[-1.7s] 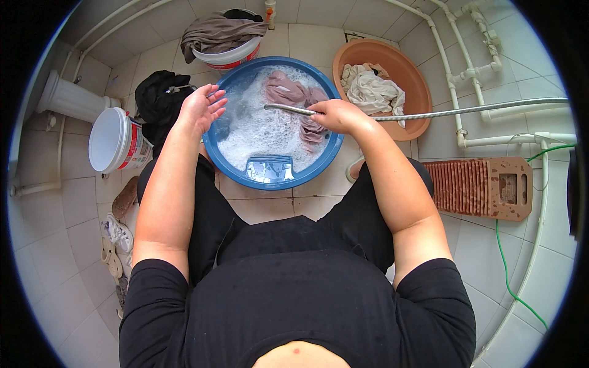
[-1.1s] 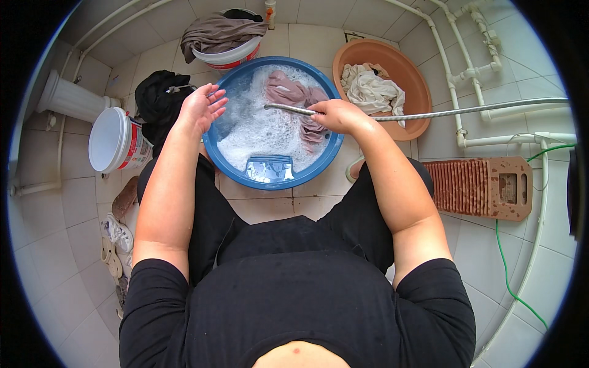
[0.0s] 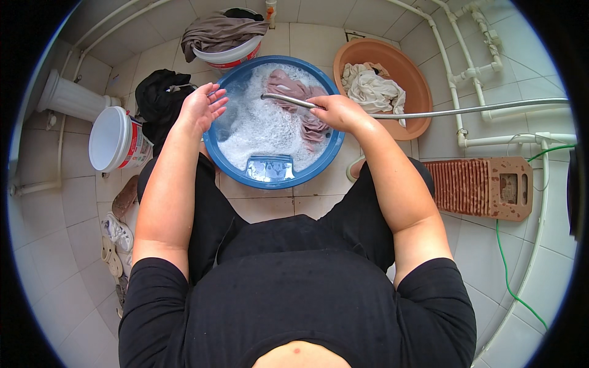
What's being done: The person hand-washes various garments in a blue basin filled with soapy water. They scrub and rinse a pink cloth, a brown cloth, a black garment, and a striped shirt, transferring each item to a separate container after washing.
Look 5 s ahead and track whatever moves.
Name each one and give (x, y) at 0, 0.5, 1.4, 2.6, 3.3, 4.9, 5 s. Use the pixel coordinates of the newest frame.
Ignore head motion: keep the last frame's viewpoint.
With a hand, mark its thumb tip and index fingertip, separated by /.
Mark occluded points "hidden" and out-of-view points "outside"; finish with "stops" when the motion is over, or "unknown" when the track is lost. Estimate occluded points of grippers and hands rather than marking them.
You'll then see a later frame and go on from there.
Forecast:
left hand: (210, 83)/(219, 86) (210, 83)/(219, 86) (210, 83)/(219, 86) (270, 110)/(274, 114) (261, 104)/(264, 112) (272, 150)/(270, 140) (272, 151)/(270, 140)
right hand: (315, 112)/(310, 103) (315, 111)/(310, 103) (313, 112)/(310, 104) (307, 115)/(305, 106) (317, 121)/(318, 114) (327, 115)/(328, 112) (327, 115)/(328, 112)

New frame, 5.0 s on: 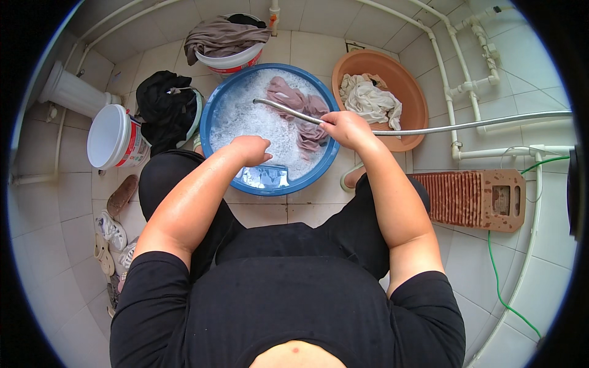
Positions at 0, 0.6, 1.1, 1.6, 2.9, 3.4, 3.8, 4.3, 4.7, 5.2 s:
silver metal shower hose: (398, 133) (397, 133) (422, 139) (441, 182) (440, 171) (439, 148) stops
pink cloth: (297, 106) (297, 106) (297, 106) (297, 106) (297, 106) (297, 106) (291, 113) (274, 128) (275, 112) (278, 124)
white cloth: (375, 102) (375, 102) (375, 102) (375, 102) (389, 123) (383, 119) stops
left hand: (268, 158)/(266, 147) (268, 158)/(266, 147) (271, 161)/(271, 150) (345, 120)/(340, 114) (374, 149)/(384, 138) (287, 127)/(289, 116) (276, 117)/(274, 102) (254, 124)/(251, 119) (268, 131)/(278, 113) (261, 135)/(264, 132)
right hand: (323, 126)/(324, 122) (323, 126)/(324, 123) (355, 125)/(354, 122) (411, 153)/(411, 152) (392, 157)/(392, 157) (385, 139)/(387, 136) (307, 132)/(308, 114) (294, 120)/(293, 115) (282, 136)/(283, 129) (283, 145)/(283, 122)

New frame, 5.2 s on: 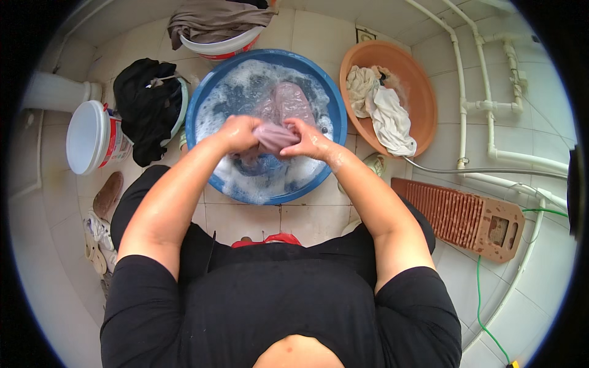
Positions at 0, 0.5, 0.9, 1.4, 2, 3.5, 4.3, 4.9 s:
pink cloth: (278, 129) (247, 99) (293, 77) (284, 111) (291, 105) (297, 107) (299, 111) (348, 68)
left hand: (258, 142)/(262, 138) (222, 83)/(231, 61) (234, 93)/(227, 67) (237, 86)/(226, 66) (242, 90)/(231, 71) (246, 93)/(237, 71) (253, 102)/(243, 80) (255, 90)/(241, 77)
right hand: (283, 155)/(284, 124) (290, 122)/(282, 93) (341, 74)/(340, 48) (298, 141)/(293, 129) (308, 123)/(303, 114) (306, 152)/(300, 136) (305, 146)/(305, 135) (421, 39)/outside

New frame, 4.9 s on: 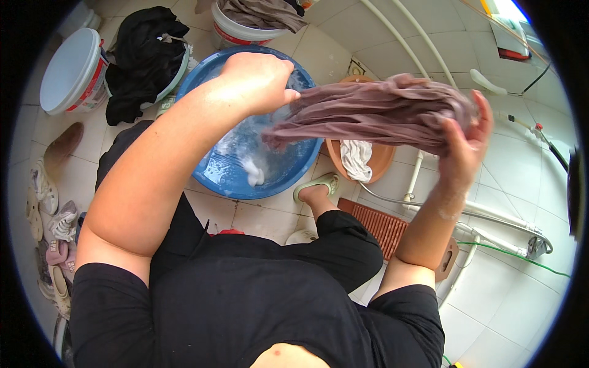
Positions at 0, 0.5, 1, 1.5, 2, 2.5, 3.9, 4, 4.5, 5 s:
pink cloth: (382, 112) (296, 115) (277, 117) (281, 121) (332, 117) (387, 102) (316, 112) (316, 114) (293, 127) (297, 126)
left hand: (292, 92)/(280, 74) (284, 97)/(280, 71) (279, 102)/(277, 80) (280, 110)/(279, 85) (257, 146)/(278, 100) (310, 71)/(311, 68) (306, 66)/(322, 80) (313, 71)/(330, 84) (312, 92)/(305, 86) (310, 101)/(312, 108)
right hand: (444, 121)/(473, 95) (322, 123)/(324, 100) (273, 155)/(269, 148) (270, 166)/(271, 160) (398, 122)/(399, 107) (514, 177)/(510, 147) (353, 117)/(340, 114) (342, 124)/(332, 126) (295, 152)/(308, 141) (333, 127)/(318, 116)

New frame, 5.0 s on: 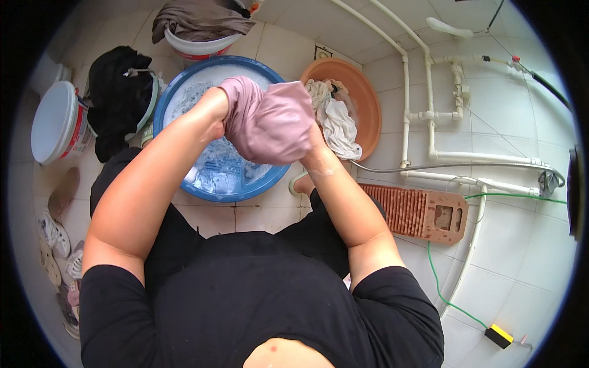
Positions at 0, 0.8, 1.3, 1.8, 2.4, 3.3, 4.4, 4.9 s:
pink cloth: (269, 120) (325, 82) stops
brown cloth: (200, 19) (200, 19) (171, 21) (211, 74) (194, 57) (219, 75) (243, 121) (233, 108)
left hand: (259, 88)/(264, 95) (253, 130)/(245, 106) (230, 123)/(222, 98) (237, 144)/(232, 119) (231, 101)/(219, 83) (241, 89)/(257, 66) (224, 95)/(212, 76) (226, 103)/(219, 78)
right hand: (290, 106)/(276, 102) (270, 52)/(273, 50) (212, 58)/(214, 56) (276, 183)/(277, 183) (218, 55)/(218, 47) (286, 140)/(289, 110) (265, 128)/(267, 114) (246, 149)/(255, 130)

